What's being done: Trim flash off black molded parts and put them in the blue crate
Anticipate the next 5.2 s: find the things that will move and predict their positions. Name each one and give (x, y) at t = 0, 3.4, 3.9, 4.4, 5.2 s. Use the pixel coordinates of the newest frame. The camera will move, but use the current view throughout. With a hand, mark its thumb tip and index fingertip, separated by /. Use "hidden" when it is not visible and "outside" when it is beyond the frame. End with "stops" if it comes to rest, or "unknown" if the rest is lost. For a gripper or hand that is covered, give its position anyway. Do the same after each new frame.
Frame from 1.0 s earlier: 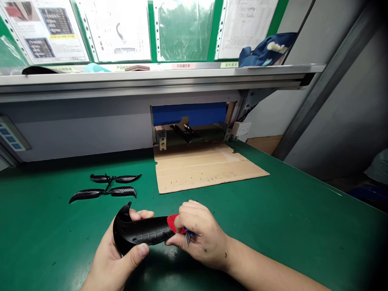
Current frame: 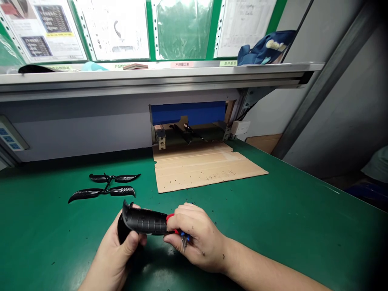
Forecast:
blue utility knife: (186, 238) hidden (228, 166) (209, 174) (210, 206)
black molded sprue runner: (185, 131) hidden (192, 147) (179, 149) (126, 224)
left hand: (134, 224)/(139, 212) outside unknown

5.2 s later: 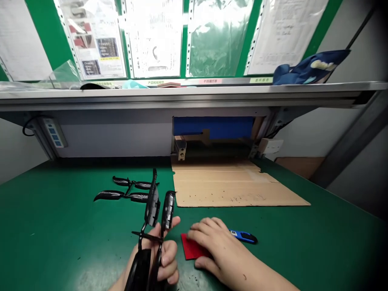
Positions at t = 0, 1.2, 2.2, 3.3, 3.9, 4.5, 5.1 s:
red square pad: (192, 247) (194, 230) (197, 232) (201, 231) (205, 242) (199, 241) (200, 244)
black molded sprue runner: (150, 235) (163, 248) (162, 252) (163, 258) (167, 261) (166, 258) (163, 255)
left hand: (160, 220)/(179, 216) (180, 246)/outside (181, 248)/outside (175, 241)/(199, 278) (179, 248)/(186, 286) (177, 245)/outside (174, 239)/(167, 289)
right hand: (198, 259)/(188, 238) (200, 252)/(188, 235) (201, 258)/(188, 243) (208, 244)/(195, 218) (214, 246)/(194, 244) (207, 247)/(188, 237) (205, 252)/(188, 235)

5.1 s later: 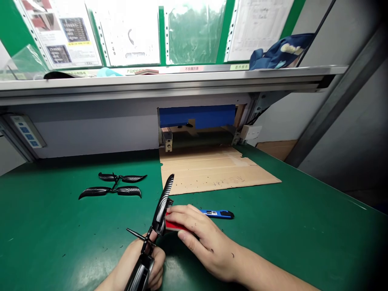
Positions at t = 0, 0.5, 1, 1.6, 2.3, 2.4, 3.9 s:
red square pad: (175, 225) (176, 222) (178, 219) (182, 217) stops
black molded sprue runner: (146, 240) (144, 243) (155, 257) (168, 275) outside outside (174, 276)
left hand: (157, 225)/(150, 269) (158, 230)/(176, 239) unknown
right hand: (182, 231)/(167, 219) (188, 223)/(173, 216) (184, 228)/(174, 222) (176, 287)/(174, 253) outside outside (195, 230)/(177, 227)

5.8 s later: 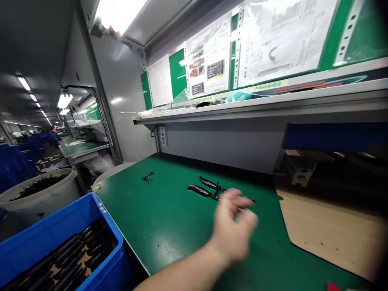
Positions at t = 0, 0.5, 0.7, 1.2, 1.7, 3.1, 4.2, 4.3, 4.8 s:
curved black molded part: hidden hidden hidden (293, 277) outside outside outside outside outside

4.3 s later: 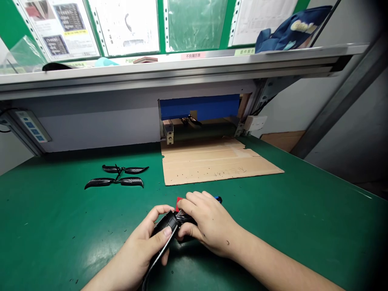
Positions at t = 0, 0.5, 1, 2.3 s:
blue utility knife: (217, 200) (192, 230) (192, 212) (217, 206)
left hand: (171, 221)/(173, 213) (177, 230)/(179, 211) (168, 219)/(176, 207) (170, 219)/(179, 242)
right hand: (176, 230)/(182, 214) (181, 232)/(180, 238) (178, 231)/(181, 214) (169, 231)/(179, 222)

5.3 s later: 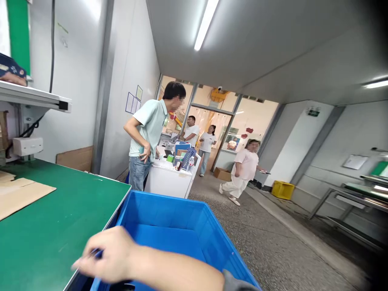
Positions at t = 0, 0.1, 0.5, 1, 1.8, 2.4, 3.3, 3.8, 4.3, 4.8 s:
blue utility knife: (96, 254) (72, 269) outside hidden outside hidden hidden hidden hidden hidden

